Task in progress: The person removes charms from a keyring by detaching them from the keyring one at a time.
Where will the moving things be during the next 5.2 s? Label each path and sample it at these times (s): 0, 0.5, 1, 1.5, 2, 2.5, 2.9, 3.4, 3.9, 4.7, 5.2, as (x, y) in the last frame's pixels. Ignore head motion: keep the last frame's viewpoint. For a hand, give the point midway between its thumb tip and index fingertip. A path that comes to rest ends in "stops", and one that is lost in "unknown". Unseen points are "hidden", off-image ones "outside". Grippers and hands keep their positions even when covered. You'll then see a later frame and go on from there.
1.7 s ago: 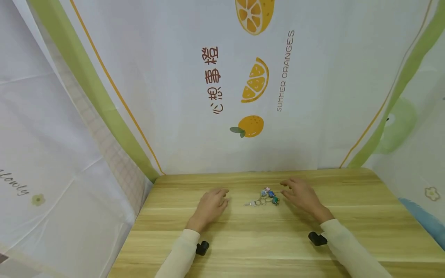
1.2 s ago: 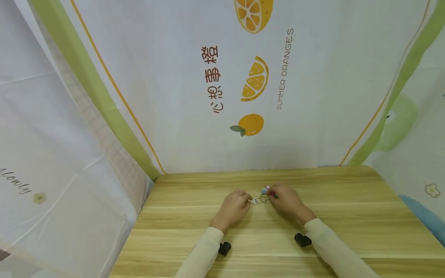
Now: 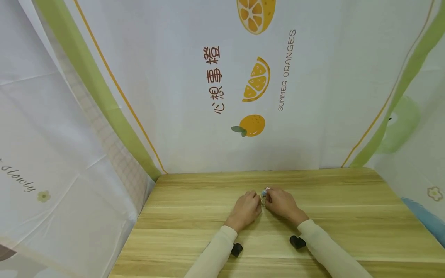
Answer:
keyring with blue and white charms: (264, 196) (262, 197) (259, 199) (259, 199) (257, 198) (256, 198) stops
left hand: (256, 206) (254, 204) (254, 197) stops
right hand: (266, 202) (264, 200) (260, 198) (258, 198) (256, 197) stops

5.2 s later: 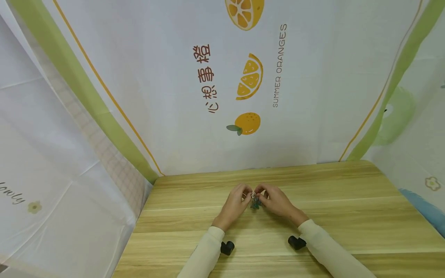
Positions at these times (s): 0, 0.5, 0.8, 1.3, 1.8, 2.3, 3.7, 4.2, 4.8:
right hand: (252, 195) (251, 204) (251, 204) (252, 202) (252, 198) stops

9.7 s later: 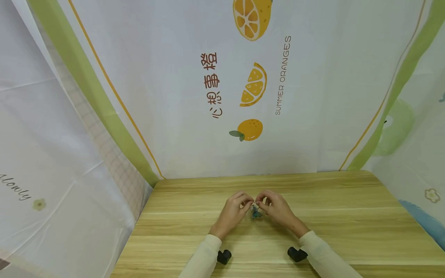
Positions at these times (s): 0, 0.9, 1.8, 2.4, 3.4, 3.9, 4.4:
green charm with small ring: (257, 214) (256, 215) (255, 214) (255, 214) (260, 207) (259, 202) (258, 201)

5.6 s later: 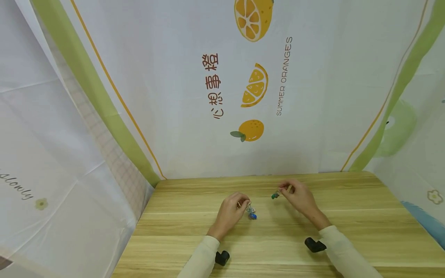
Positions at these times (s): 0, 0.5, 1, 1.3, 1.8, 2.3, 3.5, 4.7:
green charm with small ring: (275, 195) (287, 194) (294, 193) (298, 192) (300, 191) (306, 192) (313, 192) (314, 192)
right hand: (277, 189) (287, 187) (295, 185) (299, 184) (301, 183) (308, 185) (326, 190) (325, 192)

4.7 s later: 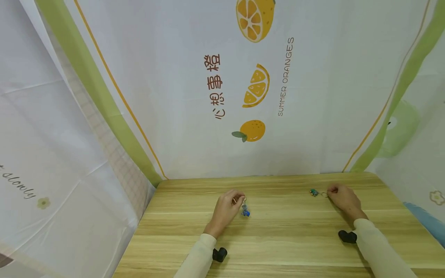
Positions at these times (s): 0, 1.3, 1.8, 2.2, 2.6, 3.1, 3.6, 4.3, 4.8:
keyring with blue and white charms: (245, 210) (250, 209) (253, 207) (253, 207) (254, 208) stops
left hand: (242, 198) (246, 197) (248, 196) (250, 196) (249, 197) (249, 198) (249, 199) (250, 201) (251, 202)
right hand: (327, 192) (266, 195) (252, 201) (250, 204) (250, 203) (254, 201) stops

